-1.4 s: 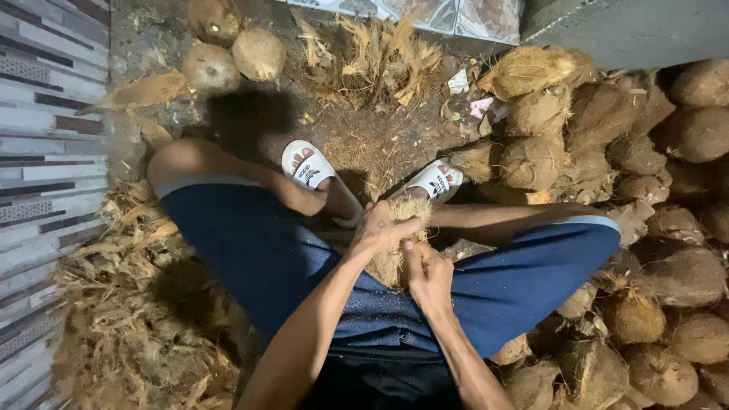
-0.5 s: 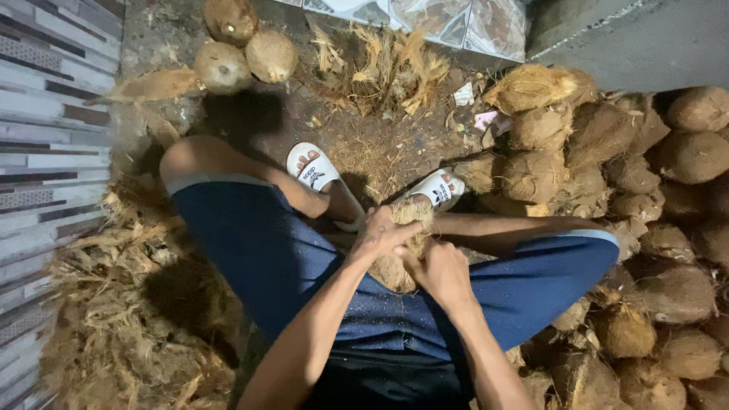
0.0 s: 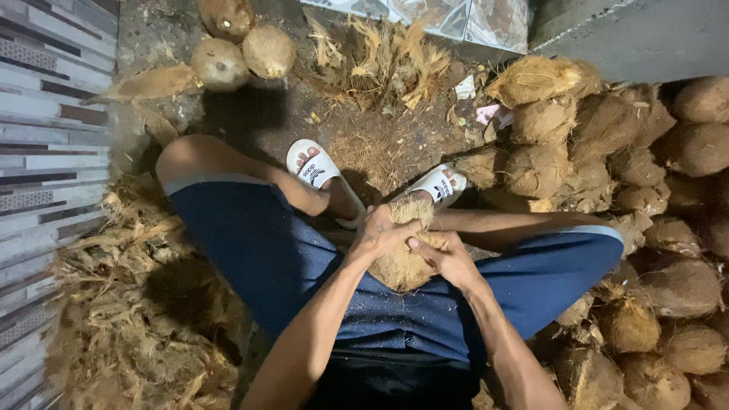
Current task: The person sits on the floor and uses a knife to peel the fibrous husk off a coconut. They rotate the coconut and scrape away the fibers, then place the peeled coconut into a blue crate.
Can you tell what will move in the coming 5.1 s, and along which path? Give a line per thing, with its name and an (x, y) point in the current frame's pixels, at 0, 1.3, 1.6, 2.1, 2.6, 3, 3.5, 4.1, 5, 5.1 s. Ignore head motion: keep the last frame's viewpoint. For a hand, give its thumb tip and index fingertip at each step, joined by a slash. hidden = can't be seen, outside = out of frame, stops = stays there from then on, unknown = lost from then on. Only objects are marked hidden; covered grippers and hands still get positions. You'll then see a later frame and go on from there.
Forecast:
left hand: (424, 228)/(396, 237) (415, 225)/(405, 225) (404, 227)/(393, 233) (411, 217)/(392, 227) (408, 216)/(393, 232) (403, 232)/(388, 220) (425, 214)/(404, 218) (402, 236)/(392, 227) (437, 225)/(409, 227) (418, 224)/(396, 232)
right hand: (409, 246)/(418, 264) (411, 248)/(422, 235) (413, 260)/(420, 241) (406, 236)/(399, 242) (414, 238)/(406, 257) (412, 229)/(415, 256) (445, 218)/(441, 244) (419, 228)/(414, 250) (401, 237)/(406, 261) (406, 236)/(408, 260)

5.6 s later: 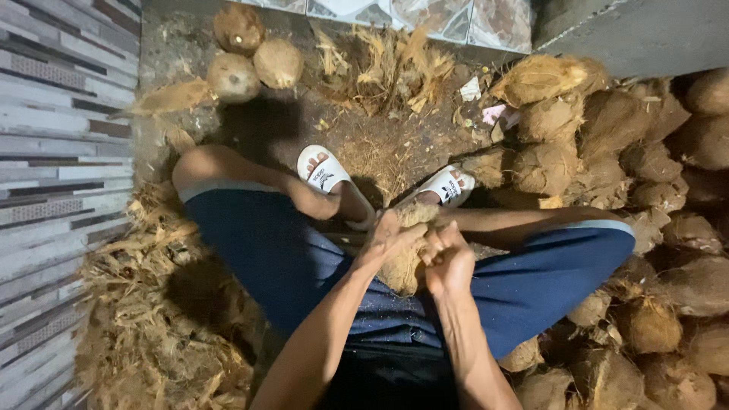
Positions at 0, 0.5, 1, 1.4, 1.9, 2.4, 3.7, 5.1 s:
partly husked fibrous coconut: (406, 251) (402, 251) (408, 252) (406, 247) (414, 249) (423, 259) (428, 264) (415, 256)
left hand: (403, 238)/(407, 241) (419, 232)/(399, 238) (424, 210)/(412, 215) (431, 271)/(410, 225) (420, 284)/(415, 222) (401, 275)/(417, 242) (449, 262)/(430, 237) (444, 203)/(419, 219)
right hand: (453, 225)/(448, 248) (415, 258)/(434, 231) (429, 271)/(436, 256) (423, 245)/(420, 260) (413, 260)/(418, 280) (429, 278)/(416, 272) (437, 280)/(443, 309) (437, 243)/(425, 245)

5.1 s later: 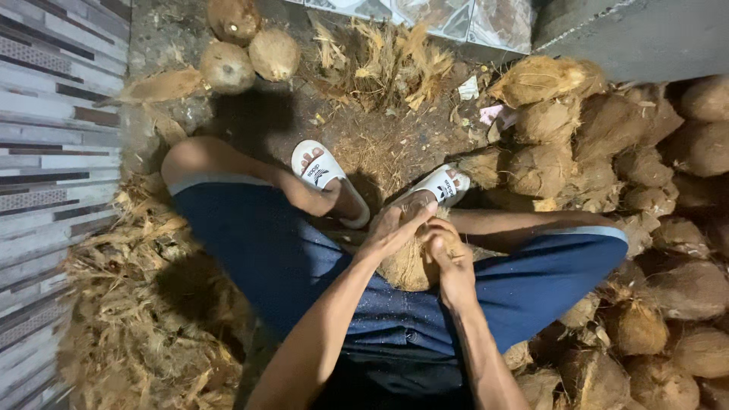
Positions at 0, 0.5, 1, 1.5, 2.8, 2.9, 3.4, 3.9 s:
partly husked fibrous coconut: (415, 255) (414, 245) (412, 251) (413, 246) (424, 265) (417, 258) (418, 260) (435, 271)
left hand: (446, 202)/(419, 217) (425, 203)/(422, 217) (444, 198)/(425, 212) (445, 225)/(423, 209) (454, 259)/(437, 242) (443, 245)/(434, 242) (437, 255)/(432, 224) (456, 277)/(438, 262)
right hand: (437, 242)/(425, 244) (428, 245)/(421, 264) (434, 240)/(434, 229) (443, 260)/(449, 263) (439, 277)/(444, 305) (427, 272)/(422, 303) (422, 273)/(429, 303) (442, 294)/(456, 324)

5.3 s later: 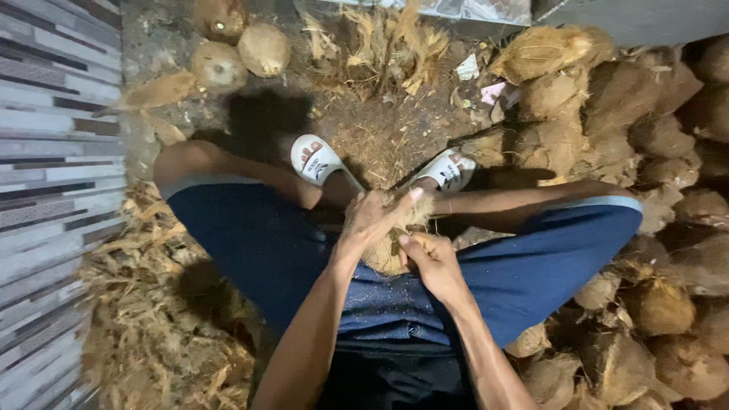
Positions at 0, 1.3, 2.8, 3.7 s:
partly husked fibrous coconut: (393, 236) (402, 245) (415, 260) (408, 251)
left hand: (419, 208)/(399, 222) (433, 240)/(400, 239) (456, 252)/(418, 225) (415, 273)/(389, 254)
right hand: (398, 243)/(402, 271) (407, 257)/(421, 280) (439, 274)/(450, 304) (495, 224)/(498, 258)

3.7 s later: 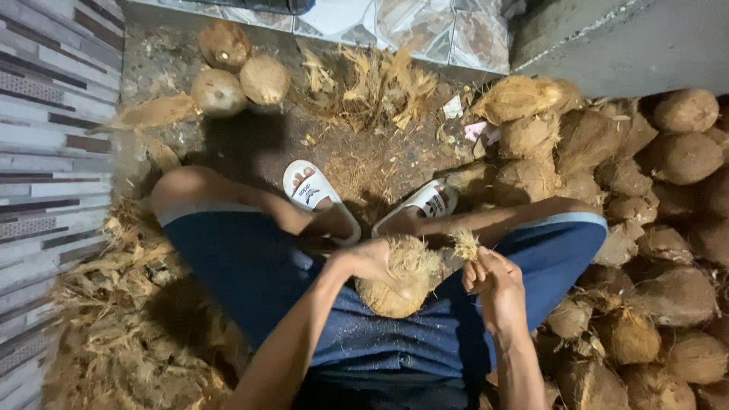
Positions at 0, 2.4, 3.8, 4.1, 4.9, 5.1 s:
partly husked fibrous coconut: (399, 277) (398, 268) (379, 275) (381, 272) stops
small tuft of husk fiber: (465, 245) (422, 109) hidden hidden hidden hidden
left hand: (405, 299)/(380, 280) (399, 280)/(409, 273) (399, 250)/(375, 247) (406, 257)/(378, 256) (421, 252)/(398, 261) (400, 245)/(391, 260)
right hand: (483, 253)/(486, 285) (414, 115)/(423, 103) (381, 267)/(400, 280) (396, 269)/(400, 289) (410, 272)/(415, 297) (425, 262)/(423, 273)

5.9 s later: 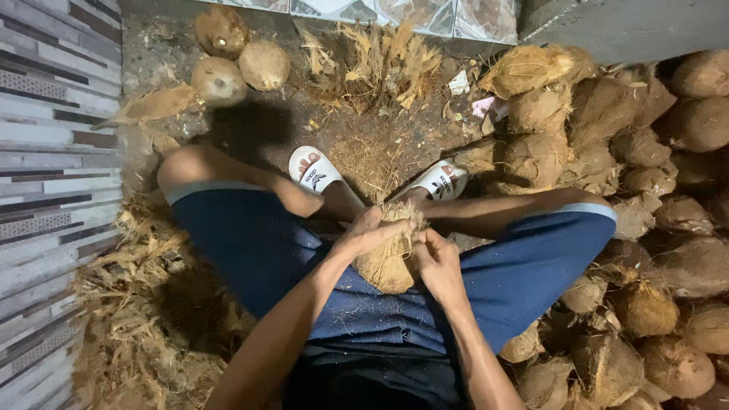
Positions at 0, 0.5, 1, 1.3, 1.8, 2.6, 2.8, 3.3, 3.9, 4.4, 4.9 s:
left hand: (421, 226)/(396, 230) (418, 227)/(397, 232) (431, 237)/(403, 229) (424, 242)/(402, 226) (421, 244)/(398, 246) (420, 246)/(401, 225) (427, 244)/(409, 224) (427, 244)/(402, 218) (422, 234)/(393, 226) (413, 238)/(403, 229) (407, 232)/(388, 230)
right hand: (416, 247)/(412, 259) (397, 239)/(414, 260) (407, 258)/(409, 283) (413, 260)/(421, 284) (400, 251)/(421, 273) (409, 261)/(417, 284) (411, 260)/(420, 280) (402, 256)/(419, 268) (391, 257)/(416, 262) (394, 254)/(413, 275) (405, 250)/(420, 251)

